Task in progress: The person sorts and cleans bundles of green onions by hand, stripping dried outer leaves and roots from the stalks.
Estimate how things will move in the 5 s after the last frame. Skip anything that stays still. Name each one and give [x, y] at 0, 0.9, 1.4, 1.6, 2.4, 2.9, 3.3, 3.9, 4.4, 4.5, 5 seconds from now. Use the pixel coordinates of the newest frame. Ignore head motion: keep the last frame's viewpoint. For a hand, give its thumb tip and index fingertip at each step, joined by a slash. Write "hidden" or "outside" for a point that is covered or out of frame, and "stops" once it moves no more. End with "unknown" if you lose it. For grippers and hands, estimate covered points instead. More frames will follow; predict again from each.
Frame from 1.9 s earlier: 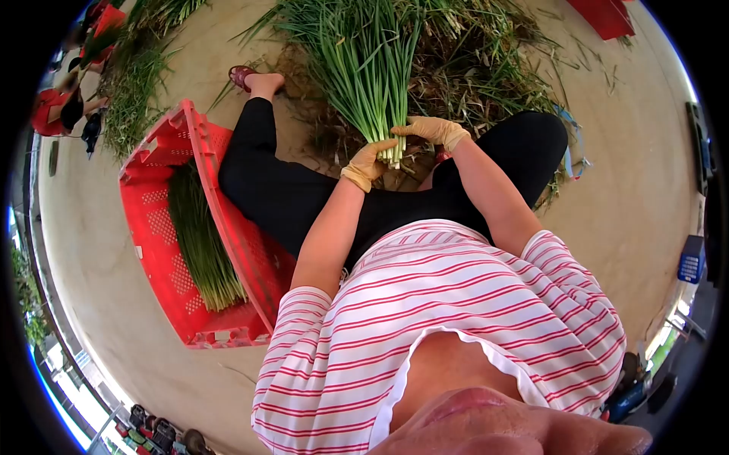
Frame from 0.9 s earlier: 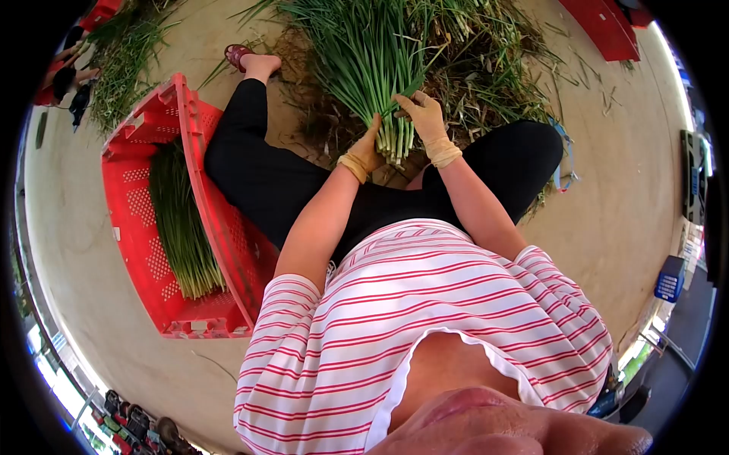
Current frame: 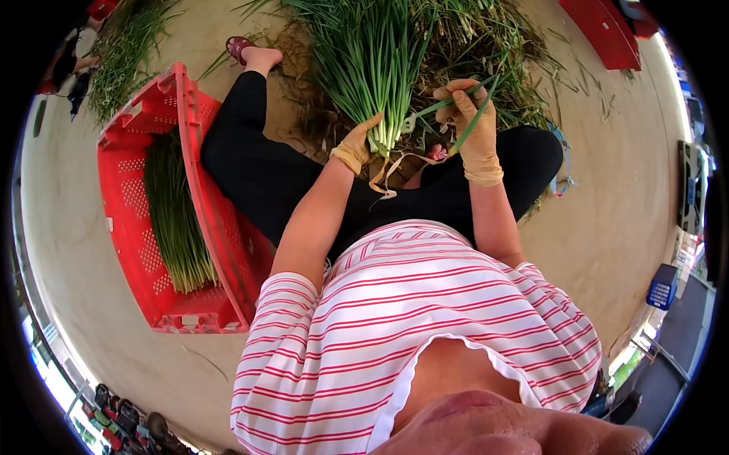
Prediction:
bunch of green onions: [376, 77] [375, 73] [391, 60] [390, 67] [355, 70] [378, 56] [374, 69] [353, 59] [371, 68] stops
left hand: [382, 113]/[397, 122] [389, 126]/[394, 126] [399, 147]/[404, 139] [397, 146]/[402, 138] [361, 171]/[367, 156] [365, 176]/[373, 159] [369, 167]/[376, 155] [365, 166]/[372, 143] [372, 171]/[380, 153] stops
right hand: [446, 97]/[438, 88] [406, 102]/[404, 108] [416, 82]/[399, 85] [405, 79]/[398, 83] [429, 32]/[412, 31] [450, 18]/[440, 22] [475, 41]/[465, 38] [373, 133]/[366, 125] [394, 0]/outside outside [481, 22]/[464, 18]

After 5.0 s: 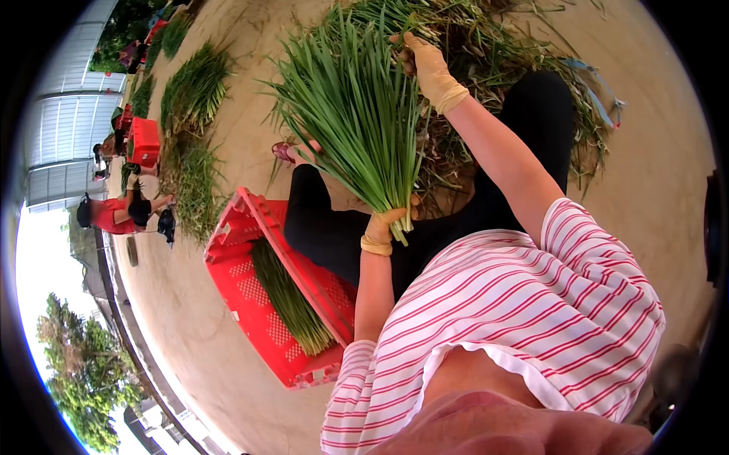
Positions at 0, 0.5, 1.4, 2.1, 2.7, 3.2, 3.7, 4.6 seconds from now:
bunch of green onions: [359, 131] [352, 129] [361, 131] [371, 130] [258, 20] [374, 86] [345, 130] [342, 153]
left hand: [404, 211]/[408, 191] [405, 215]/[409, 194] [407, 219]/[414, 200] [407, 220]/[414, 203] [231, 124]/[219, 83] [348, 164]/[316, 123] [378, 216]/[388, 199] [378, 233]/[382, 207]
right hand: [403, 38]/[390, 45] [374, 88]/[366, 77] [363, 87]/[357, 70] [383, 71]/[377, 59] [326, 174]/[302, 132] [357, 114]/[343, 115] [364, 181]/[350, 175] [372, 124]/[375, 120]

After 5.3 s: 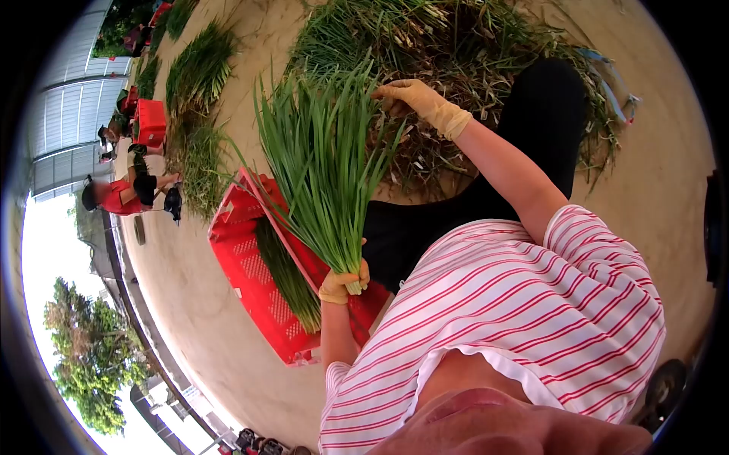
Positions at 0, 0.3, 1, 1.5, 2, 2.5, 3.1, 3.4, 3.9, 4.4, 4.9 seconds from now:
bunch of green onions: [323, 176] [324, 192] [324, 227] stops
left hand: [356, 280]/[362, 240] [359, 292]/[365, 253] [366, 320]/[369, 293] stops
right hand: [381, 89]/[377, 96] [362, 119]/[364, 124] [437, 72]/[430, 75] [378, 119]/[377, 126] [397, 94]/[382, 104] [379, 105]/[370, 117] [385, 133]/[381, 154] [381, 134]/[374, 142] [375, 138]/[370, 147] [351, 131]/[347, 140] [361, 125]/[356, 130]

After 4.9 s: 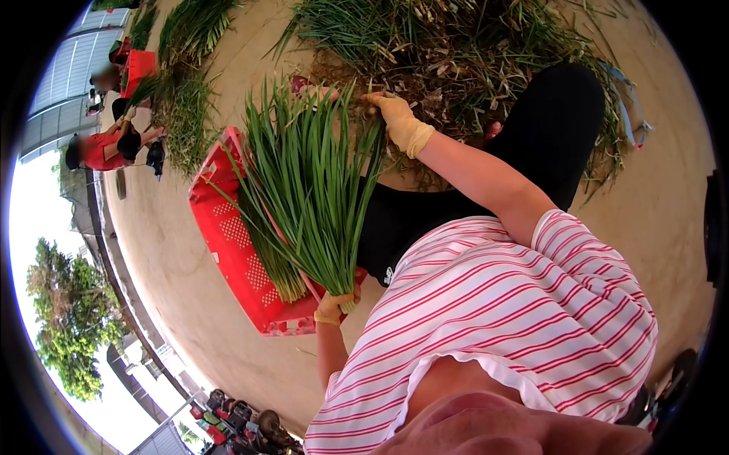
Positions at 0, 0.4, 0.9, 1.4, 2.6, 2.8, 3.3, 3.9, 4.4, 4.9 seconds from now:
right hand: [366, 96]/[359, 101] [356, 85]/[350, 90] [294, 122]/[287, 115] [294, 84]/[287, 81] [337, 51]/[337, 62] [318, 73]/[324, 73] [307, 75]/[307, 78] [319, 78]/[320, 70] [291, 103]/[303, 104] [306, 98]/[307, 99]

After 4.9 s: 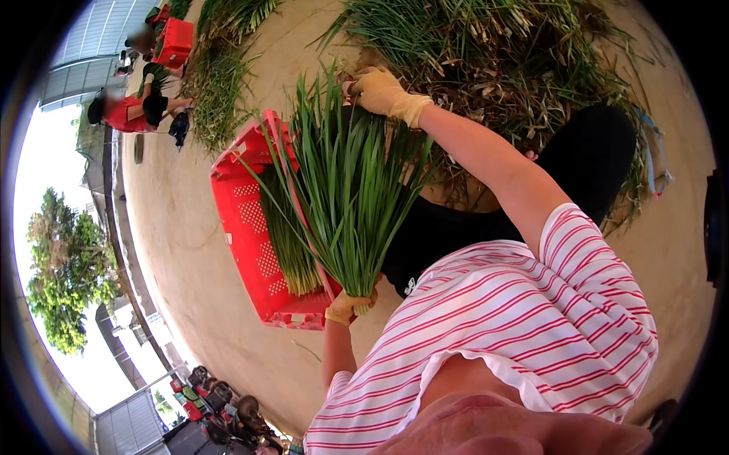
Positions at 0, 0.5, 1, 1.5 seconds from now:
right hand: [357, 96]/[357, 96] [318, 121]/[321, 117] [325, 152]/[319, 145] [332, 75]/[333, 71]

